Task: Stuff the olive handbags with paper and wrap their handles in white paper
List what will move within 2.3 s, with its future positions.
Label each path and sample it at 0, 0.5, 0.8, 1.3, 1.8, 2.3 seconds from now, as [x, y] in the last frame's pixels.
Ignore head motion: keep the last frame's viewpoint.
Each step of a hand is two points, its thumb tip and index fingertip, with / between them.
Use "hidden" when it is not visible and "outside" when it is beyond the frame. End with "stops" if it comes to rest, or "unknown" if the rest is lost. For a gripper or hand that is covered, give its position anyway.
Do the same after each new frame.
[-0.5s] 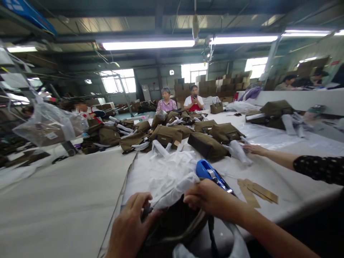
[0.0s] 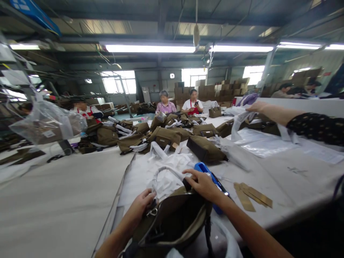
olive handbag with white-wrapped handles: [172, 221] [174, 223] [178, 231] [165, 217] [173, 213] [180, 210]
left hand: [160, 191]/[160, 194] [151, 188]/[146, 180] [145, 197]/[145, 188] unknown
right hand: [187, 179]/[183, 173] [224, 194]/[219, 198] [222, 221]/[224, 237] [207, 218]/[200, 199] outside outside/[118, 254]

